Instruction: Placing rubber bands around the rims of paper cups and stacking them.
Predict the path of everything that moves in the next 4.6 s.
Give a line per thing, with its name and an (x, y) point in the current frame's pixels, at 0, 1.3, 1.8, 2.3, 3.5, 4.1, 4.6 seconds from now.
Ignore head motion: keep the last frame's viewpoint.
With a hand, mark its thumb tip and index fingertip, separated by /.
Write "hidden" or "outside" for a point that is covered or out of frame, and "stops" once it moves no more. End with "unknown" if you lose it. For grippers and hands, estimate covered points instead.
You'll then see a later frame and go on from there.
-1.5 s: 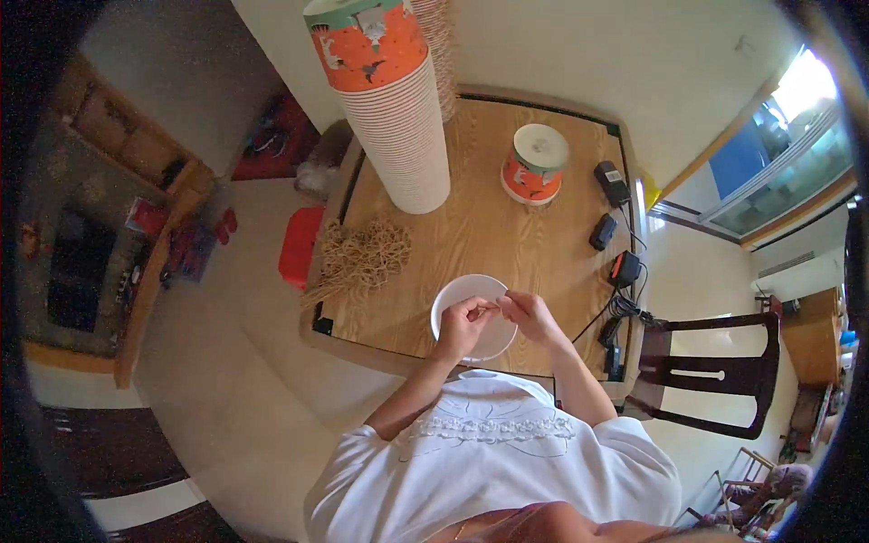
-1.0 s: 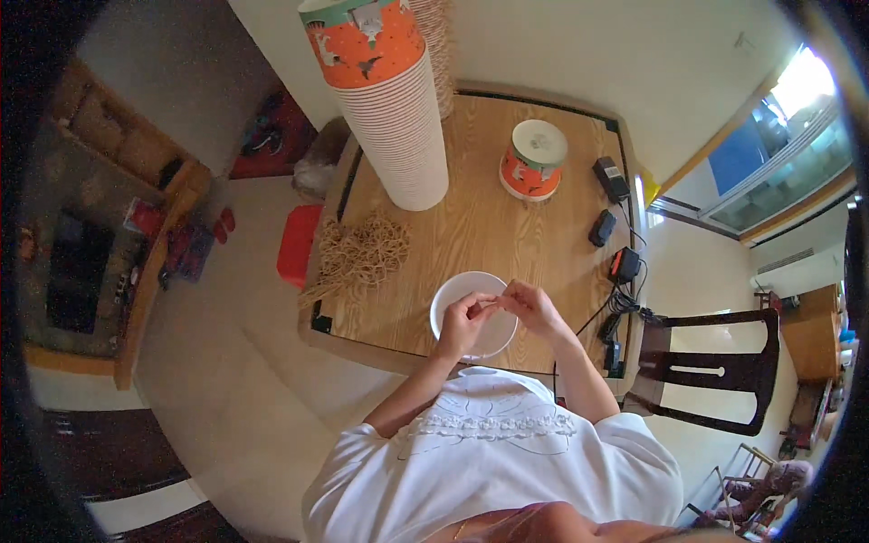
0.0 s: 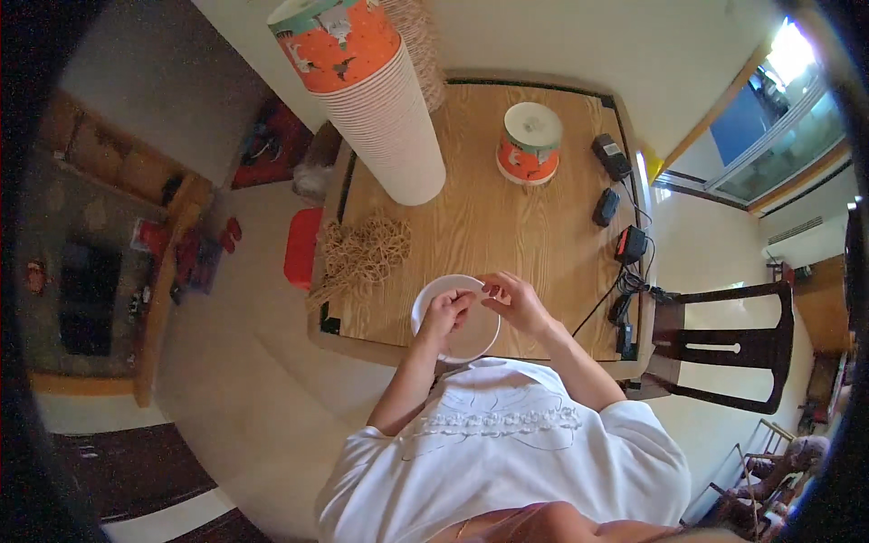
orange Halloween paper cup: (456, 319) (455, 319) (453, 315) (504, 323) (519, 327) stops
piece of tan twine: (478, 296) (474, 281) (470, 274) (486, 275) (498, 280) stops
left hand: (470, 296)/(472, 298) (469, 286)/(466, 285) (460, 280)/(459, 271) (486, 278)/(485, 278) (490, 293)/(494, 287) (500, 280)/(502, 284) (496, 277)/(504, 279)
right hand: (488, 300)/(486, 284) (484, 282)/(477, 280) (485, 271)/(487, 271) (488, 266)/(488, 264) (499, 274)/(503, 275) (503, 272)/(507, 273) (507, 287)/(500, 277)

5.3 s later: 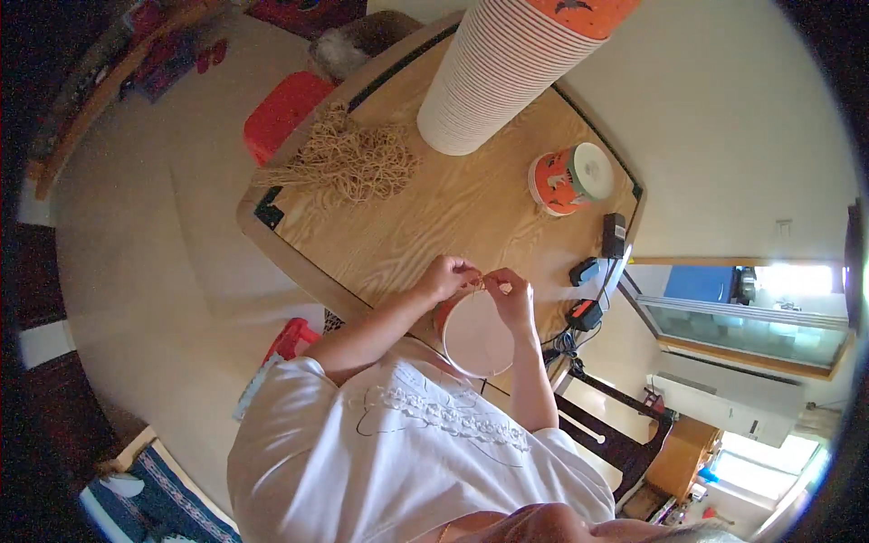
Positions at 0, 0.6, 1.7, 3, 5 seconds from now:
piece of tan twine: (478, 282) (479, 286) (480, 291) (475, 305) (475, 312)

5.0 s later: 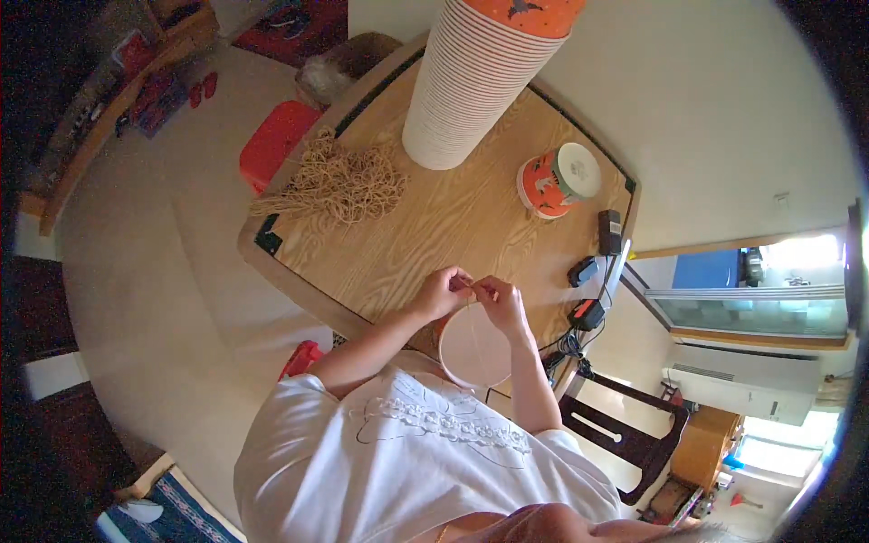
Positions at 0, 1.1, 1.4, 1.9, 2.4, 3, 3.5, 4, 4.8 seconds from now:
piece of tan twine: (472, 320) (475, 325) (478, 322) (487, 325) (481, 328) (480, 315) (475, 291) (476, 291) (478, 297)

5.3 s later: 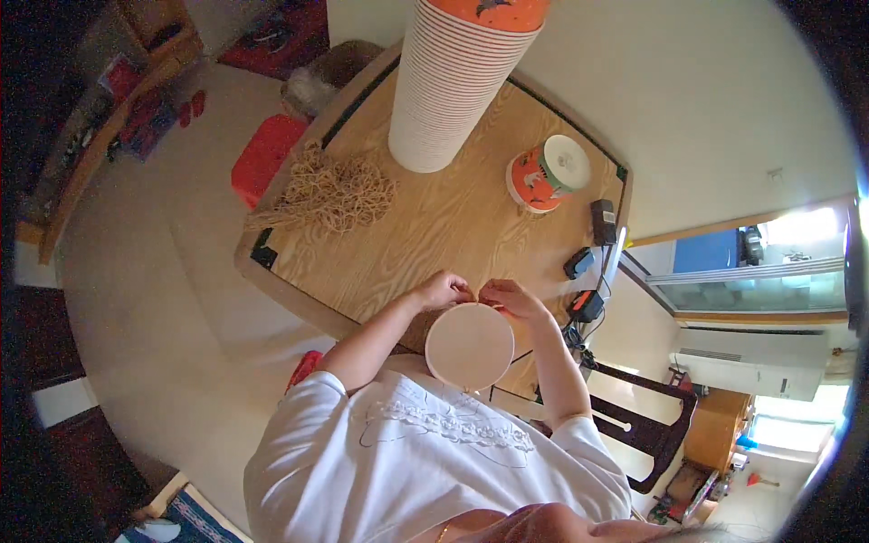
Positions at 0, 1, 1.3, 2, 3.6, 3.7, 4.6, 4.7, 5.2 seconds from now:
orange Halloween paper cup: (470, 346) (474, 338) (472, 335) (460, 317) (564, 171) (563, 172) (552, 173) (550, 175) (552, 168)
left hand: (470, 299)/(472, 299) (464, 284)/(464, 275) (477, 290)/(482, 271) (423, 298)/(415, 293) (506, 228)/(523, 208) (506, 228)/(524, 207) (503, 214)/(518, 200) (500, 216)/(511, 205) (497, 216)/(503, 205)
right hand: (484, 291)/(480, 298) (482, 298)/(484, 298) (463, 334)/(464, 318) (503, 294)/(500, 293) (597, 194)/(603, 176) (594, 194)/(599, 177) (576, 203)/(575, 187) stops

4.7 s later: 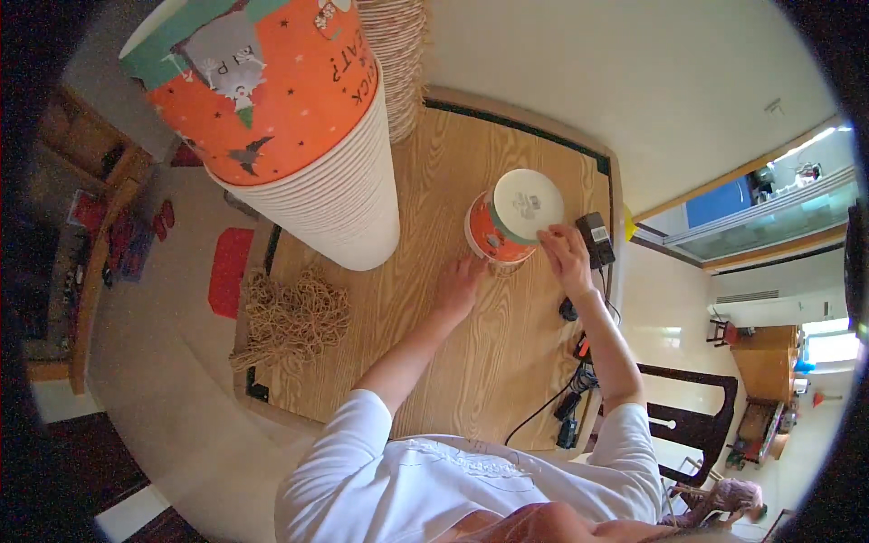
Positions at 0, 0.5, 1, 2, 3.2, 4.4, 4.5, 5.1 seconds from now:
orange Halloween paper cup: (258, 83) (258, 83) (258, 83) (128, 7) (423, 411) (424, 470) stops
piece of tan twine: hidden hidden hidden hidden (317, 322) (166, 424) (165, 451) (364, 438)
left hand: (473, 278)/(482, 260) (469, 279)/(473, 264) (328, 263)/(313, 232) (285, 226)/(284, 177) (323, 330)/(320, 329) (74, 420)/(66, 399) (75, 432)/(69, 411) (375, 441)/(378, 439)
right hand: (550, 249)/(543, 233) (545, 247)/(539, 232) (480, 116)/(470, 53) unknown

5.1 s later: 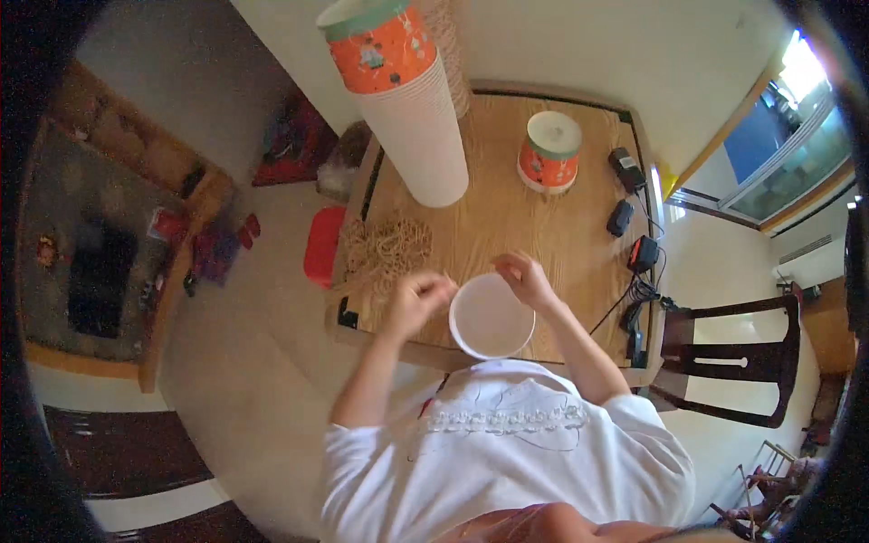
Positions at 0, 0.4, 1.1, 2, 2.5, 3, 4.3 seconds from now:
piece of tan twine: (441, 288) (453, 297) (478, 313) (451, 298) (449, 297) (449, 296) (514, 283)
left hand: (451, 289)/(454, 290) (495, 315)/(495, 312) (490, 318)/(492, 315) (513, 307)/(511, 306) (513, 299)/(510, 299) (515, 299)/(513, 298) (516, 283)/(516, 285)
right hand: (501, 270)/(496, 261) (497, 311)/(494, 306) (505, 317)/(504, 313) (542, 303)/(537, 303) (534, 301)/(528, 293) (531, 300)/(525, 293) (515, 274)/(505, 270)

